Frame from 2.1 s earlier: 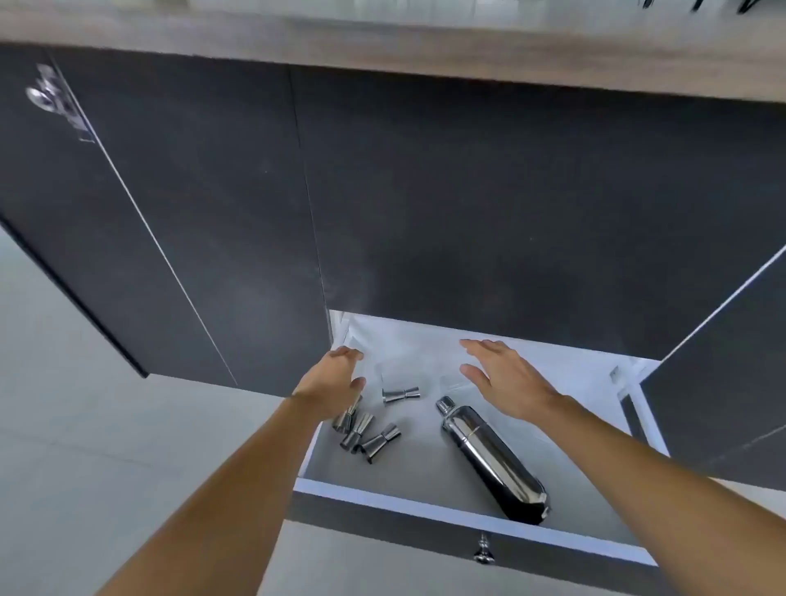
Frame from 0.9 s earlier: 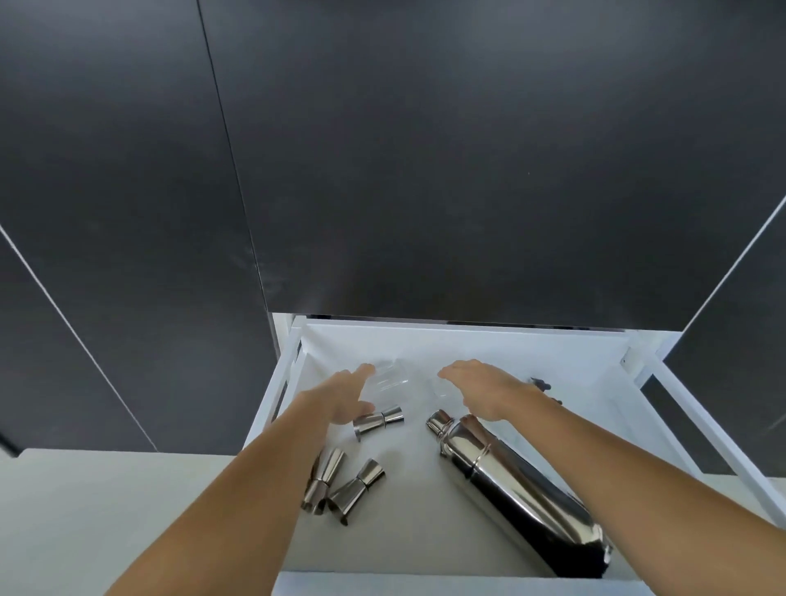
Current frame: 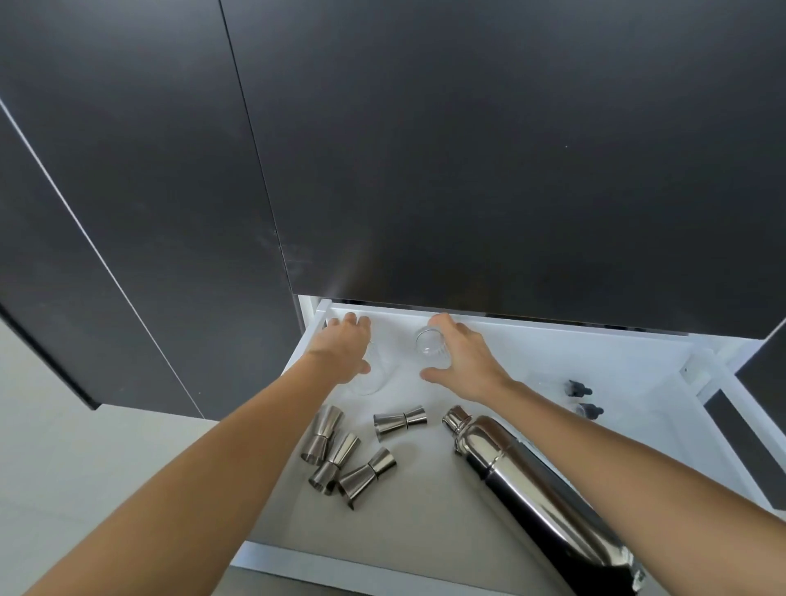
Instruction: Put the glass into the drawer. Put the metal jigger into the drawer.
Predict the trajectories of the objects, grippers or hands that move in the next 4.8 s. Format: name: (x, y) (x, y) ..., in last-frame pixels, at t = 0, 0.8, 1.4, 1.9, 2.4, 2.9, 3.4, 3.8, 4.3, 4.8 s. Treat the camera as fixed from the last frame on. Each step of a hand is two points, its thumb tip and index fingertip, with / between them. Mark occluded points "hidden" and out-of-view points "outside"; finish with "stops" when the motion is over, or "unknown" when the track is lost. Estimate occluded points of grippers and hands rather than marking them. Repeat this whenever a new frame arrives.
clear ribbed glass: (431, 350) (410, 359) stops
clear ribbed glass: hidden (581, 443) (606, 446) (581, 438) (464, 367) (458, 377) (454, 365) stops
clear glass with patterned base: hidden hidden (667, 461) (662, 430) (578, 386) (522, 370) (506, 373) (504, 367) stops
steel jigger: (322, 435) (322, 435) (322, 435) (322, 435) (322, 435) (322, 435) (322, 435) (322, 435) (328, 446) (354, 419)
steel jigger: (400, 421) (400, 421) (400, 421) (400, 421) (400, 421) (400, 421) (400, 421) (400, 421) (386, 411) (398, 408)
left hand: (365, 365)/(358, 329) (490, 370)/(486, 346) (580, 460)/(574, 418) (574, 467)/(546, 430) (475, 380)/(460, 335) (472, 371)/(460, 335) (424, 359)/(420, 322) (331, 413)/(328, 411) (326, 449)/(334, 420) (344, 410)/(346, 398)
right hand: (419, 373)/(430, 332) (515, 370)/(511, 334) (648, 485)/(688, 427) (651, 447)/(685, 411) (560, 388)/(566, 354) (506, 380)/(518, 344) (490, 372)/(514, 335) (431, 404)/(413, 407) (414, 411)/(409, 415) (405, 406)/(400, 399)

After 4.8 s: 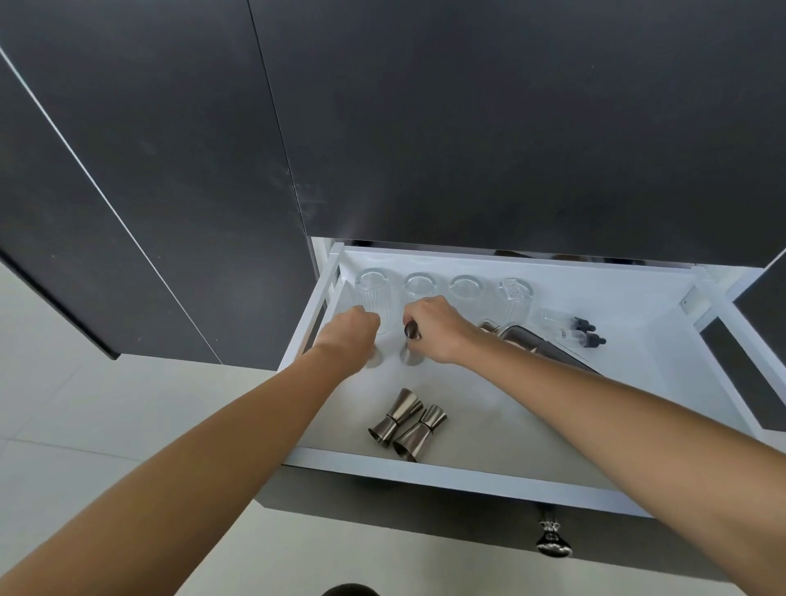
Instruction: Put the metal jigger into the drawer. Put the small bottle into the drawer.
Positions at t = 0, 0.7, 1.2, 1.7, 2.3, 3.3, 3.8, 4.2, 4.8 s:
steel jigger: (395, 417) (395, 417) (404, 432) (365, 374) (365, 380) (364, 373) stops
steel jigger: (420, 433) (420, 433) (446, 443) (432, 374) (410, 383) (413, 376) stops
small dropper bottle with black cap: (566, 322) (566, 322) (566, 322) (566, 322) (566, 322) (572, 322) (571, 325) (567, 305) (564, 314)
small dropper bottle with black cap: (577, 338) (577, 338) (577, 338) (577, 338) (577, 338) (588, 339) (589, 348) (609, 311) (599, 317)
left hand: (361, 345)/(362, 335) (423, 418)/(392, 406) (419, 433)/(406, 414) (364, 378)/(363, 356) (369, 392)/(375, 361) (557, 319)/(572, 306) (563, 329)/(563, 321) (570, 328)/(565, 303) (568, 335)/(566, 309)
right hand: (420, 339)/(415, 333) (442, 424)/(459, 410) (435, 423)/(446, 419) (419, 389)/(420, 356) (399, 387)/(399, 359) (596, 349)/(593, 334) (588, 355)/(602, 351) (608, 318)/(619, 310) (595, 320)/(602, 304)

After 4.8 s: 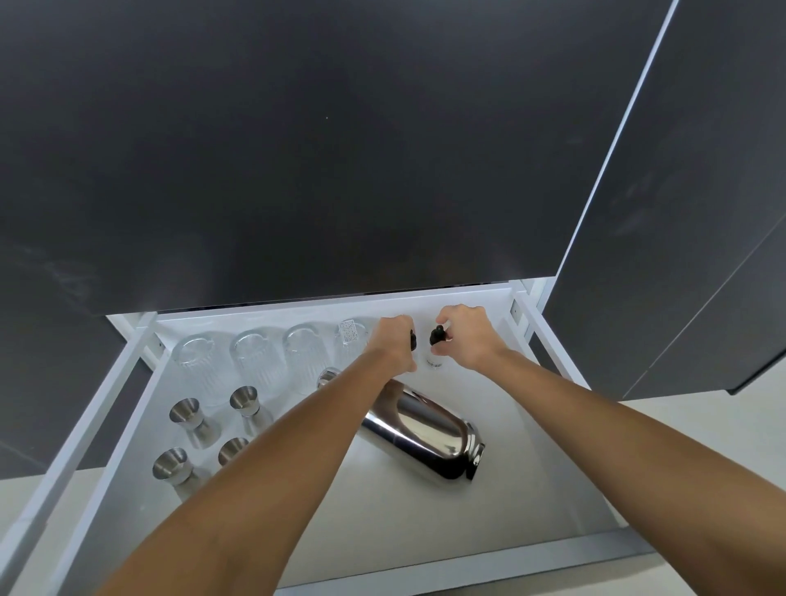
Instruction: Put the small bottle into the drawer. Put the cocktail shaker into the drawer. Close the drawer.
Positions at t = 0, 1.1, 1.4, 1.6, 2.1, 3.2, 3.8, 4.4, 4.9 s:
steel cocktail shaker: (410, 425) (445, 451) (439, 456) (417, 474) (340, 501) (278, 530) (294, 467) stops
white drawer with dark front and metal knob: (359, 442) (359, 442) (359, 442) (359, 442) (359, 442) (359, 442) (359, 442) (359, 442) (348, 353)
left hand: (415, 366)/(411, 338) (417, 419)/(387, 408) (386, 451)/(377, 428) (349, 482)/(348, 455) (218, 547)/(247, 499) (150, 556)/(187, 515) (172, 542)/(212, 510) (169, 520)/(218, 433) (246, 421)/(240, 340)
right hand: (434, 346)/(440, 328) (446, 448)/(440, 415) (447, 456)/(434, 420) (417, 480)/(400, 439) (306, 524)/(297, 486) (234, 547)/(230, 496) (341, 535)/(335, 512) (380, 489)/(376, 433) (354, 426)/(370, 337)

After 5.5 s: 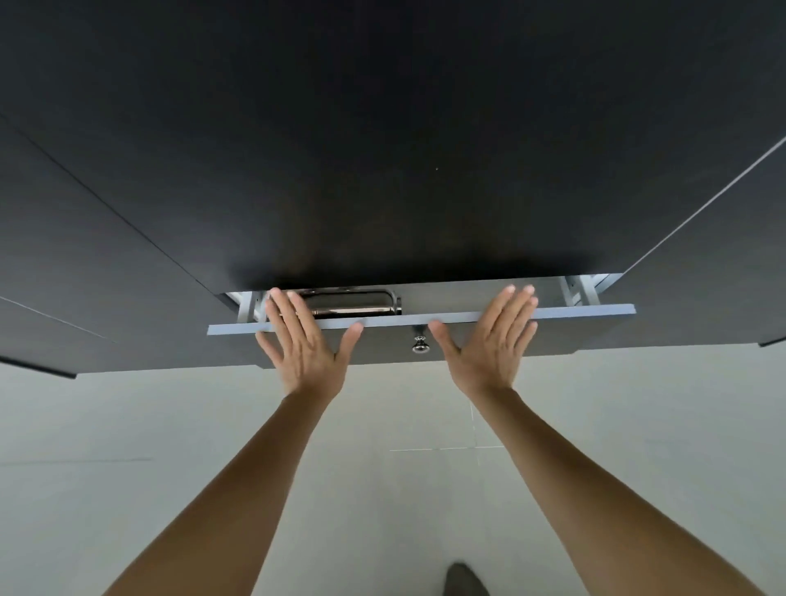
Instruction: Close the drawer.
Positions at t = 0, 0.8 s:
left hand: (357, 323)/(291, 294) (337, 298)/(272, 294)
right hand: (435, 320)/(510, 292) (468, 292)/(537, 278)

